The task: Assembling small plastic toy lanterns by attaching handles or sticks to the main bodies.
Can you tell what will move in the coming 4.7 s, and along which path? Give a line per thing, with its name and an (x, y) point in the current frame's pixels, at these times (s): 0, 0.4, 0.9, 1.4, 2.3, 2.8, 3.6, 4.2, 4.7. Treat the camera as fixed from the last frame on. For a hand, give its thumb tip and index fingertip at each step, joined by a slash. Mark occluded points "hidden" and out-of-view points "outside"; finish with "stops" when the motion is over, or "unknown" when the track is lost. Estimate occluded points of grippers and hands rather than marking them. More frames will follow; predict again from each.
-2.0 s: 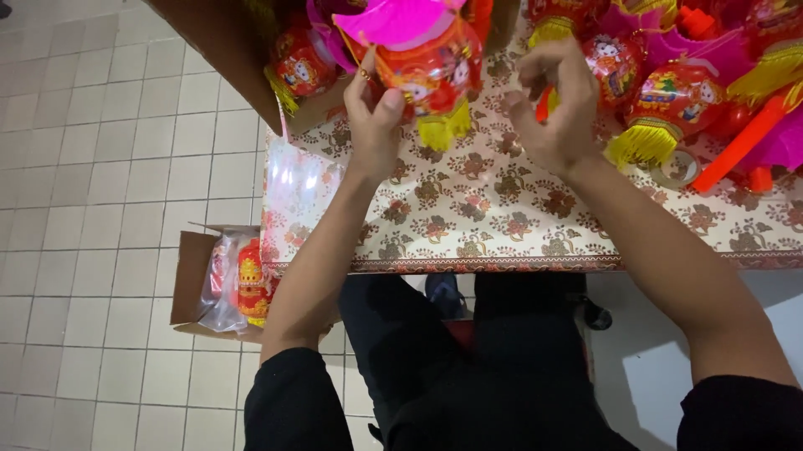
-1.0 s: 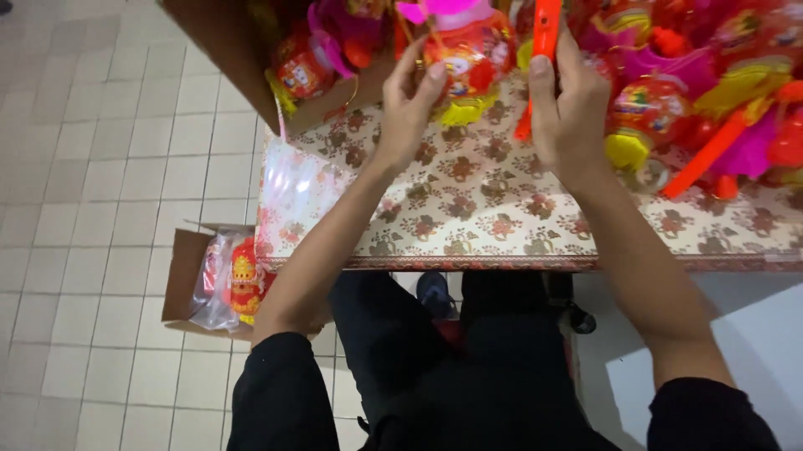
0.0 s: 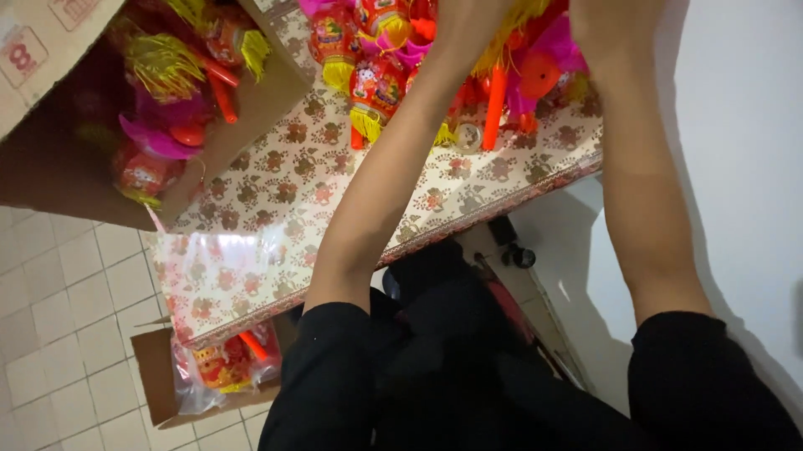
red toy lantern with pink canopy: (148, 165) (148, 165) (148, 165) (166, 160) (282, 112) (287, 93) (241, 132) stops
orange-red plastic handle stick: hidden hidden hidden hidden (215, 166) (273, 154) (292, 176) stops
left hand: outside outside (196, 142)/(164, 120) (201, 152)/(109, 157) (239, 178)/(207, 130) (265, 160)/(270, 156) (300, 187)/(287, 167) (308, 184)/(287, 168) (293, 182)/(279, 167)
right hand: outside outside (304, 149)/(300, 145) (289, 170)/(294, 170) (306, 107)/(295, 80) (317, 107)/(312, 61) (314, 163)/(310, 144) (314, 167)/(325, 159) (312, 170)/(324, 154)

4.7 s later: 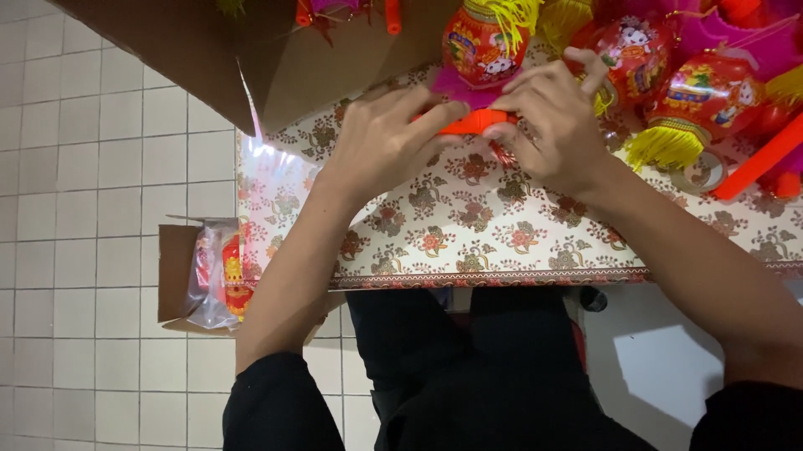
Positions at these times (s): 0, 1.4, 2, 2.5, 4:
orange-red plastic handle stick: (464, 123) (453, 124) (451, 125) (446, 108) (466, 130)
left hand: (468, 139)/(454, 111) (477, 158)/(464, 99) (457, 138)/(451, 113) (441, 103)/(442, 106) (479, 142)/(473, 121)
right hand: (486, 130)/(495, 112) (478, 129)/(490, 105) (476, 132)/(490, 110) (484, 120)/(510, 102) (484, 146)/(491, 140)

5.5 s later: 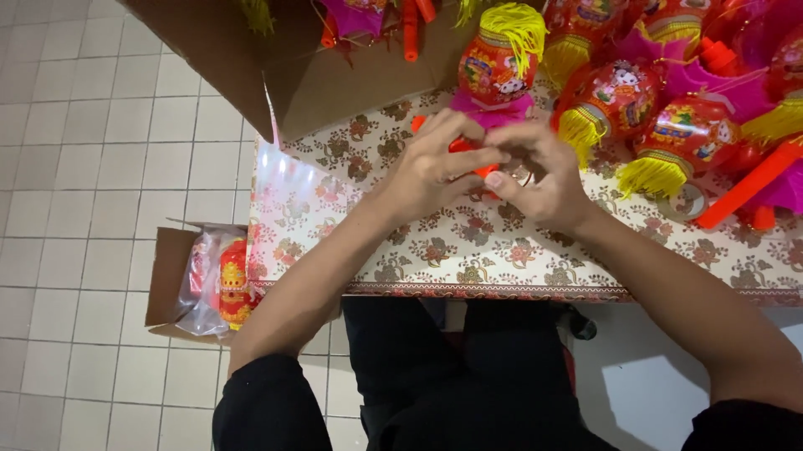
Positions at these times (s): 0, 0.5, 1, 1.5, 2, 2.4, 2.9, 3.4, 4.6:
orange-red plastic handle stick: (457, 145) (466, 122) (496, 126) (476, 151) (453, 124) (432, 104) (458, 135) (469, 144) (461, 140)
left hand: (495, 176)/(509, 158) (471, 143)/(462, 127) (465, 149)/(475, 109) (483, 155)/(488, 145) (461, 141)/(457, 113) (448, 118)/(444, 89) (468, 155)/(473, 104) (467, 155)/(478, 133) (472, 154)/(458, 145)
right hand: (488, 174)/(493, 138) (527, 122)/(526, 92) (543, 120)/(549, 113) (496, 168)/(499, 166) (519, 137)/(525, 134) (495, 201)/(491, 174) (510, 152)/(508, 125) (502, 152)/(495, 133) (494, 151)/(502, 129)

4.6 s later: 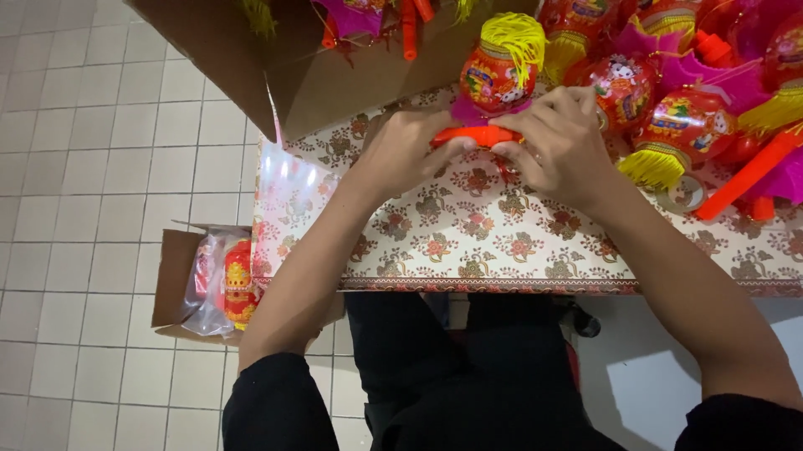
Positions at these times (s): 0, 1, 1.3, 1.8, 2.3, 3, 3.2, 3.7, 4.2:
red toy lantern with pink canopy: (498, 78) (498, 78) (498, 78) (498, 78) (498, 78) (498, 78) (486, 85) (498, 88) (467, 120)
orange-red plastic handle stick: (460, 135) (460, 134) (466, 138) (468, 138) (463, 137) (441, 133) (443, 146) (451, 151) (466, 175)
left hand: (472, 148)/(458, 140) (470, 144)/(447, 142) (464, 128)/(446, 159) (466, 131)/(464, 134) (461, 145)/(458, 135) (416, 137)/(451, 137) (446, 161)/(458, 148) (450, 165)/(473, 155) (468, 179)/(439, 46)
right hand: (493, 146)/(500, 123) (492, 147)/(495, 122) (491, 146)/(495, 124) (493, 145)/(494, 125) (492, 144)/(494, 129) (517, 105)/(540, 38) (493, 113)/(512, 67) (495, 111)/(531, 75) (482, 151)/(512, 123)

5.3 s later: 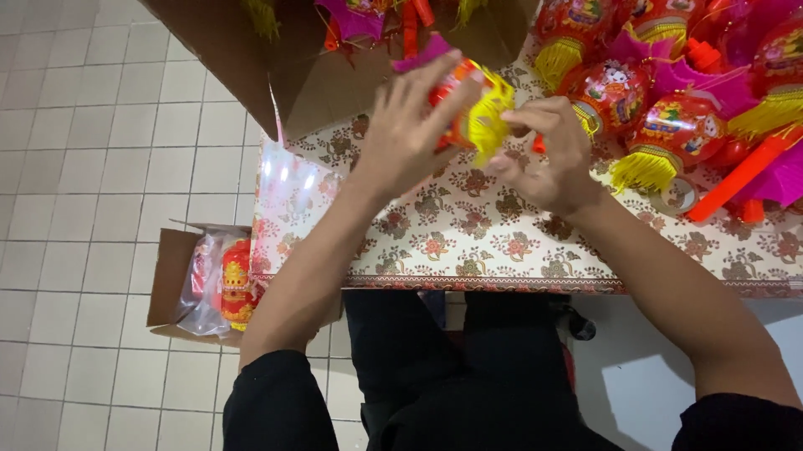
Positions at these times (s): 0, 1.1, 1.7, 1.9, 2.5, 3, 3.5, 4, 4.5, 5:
red toy lantern with pink canopy: (457, 103) (462, 103) (463, 104) (462, 103) (453, 103) (443, 89) (469, 109) (462, 99) (446, 96) (440, 111)
left hand: (470, 140)/(475, 79) (469, 120)/(480, 82) (464, 134)/(481, 84) (463, 141)/(477, 80) (450, 131)/(474, 78) (437, 112)/(463, 69) (466, 124)/(494, 99) (476, 143)/(459, 79) (419, 87)/(428, 81) (413, 78)/(435, 98)
right hand: (491, 157)/(510, 119) (479, 167)/(485, 164) (487, 160)/(481, 171) (510, 159)/(491, 171) (532, 126)/(529, 123) (488, 156)/(497, 162) (502, 138)/(512, 137) (534, 121)/(523, 125) (493, 133)/(501, 88) (515, 118)/(498, 119)

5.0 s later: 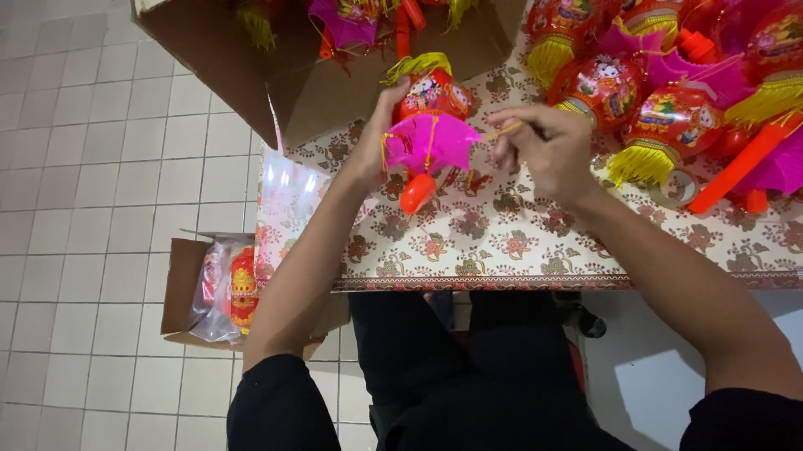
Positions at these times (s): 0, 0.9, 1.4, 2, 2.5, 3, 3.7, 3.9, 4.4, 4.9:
red toy lantern with pink canopy: (433, 113) (407, 118) (442, 153) (433, 142) (415, 161) (435, 116) (414, 64) (406, 66) (393, 66) (396, 71)
orange-red plastic handle stick: hidden hidden hidden hidden hidden (424, 199) (435, 155) (431, 136) (435, 137) (440, 141)
left hand: (404, 81)/(429, 100) (415, 93)/(463, 134) (449, 129)/(461, 163) (441, 116)/(462, 148) (409, 123)/(434, 137) (423, 88)/(440, 103) (423, 98)/(371, 60) (412, 91)/(334, 77) (392, 86)/(330, 86) (363, 81)/(393, 61)
right hand: (508, 117)/(492, 118) (509, 103)/(506, 128) (472, 169)/(461, 155) (491, 178)/(495, 182) (497, 142)/(485, 139) (526, 115)/(519, 113) (497, 120)/(500, 113) (483, 132)/(479, 143) (481, 163)/(474, 172) (473, 143)/(495, 119)

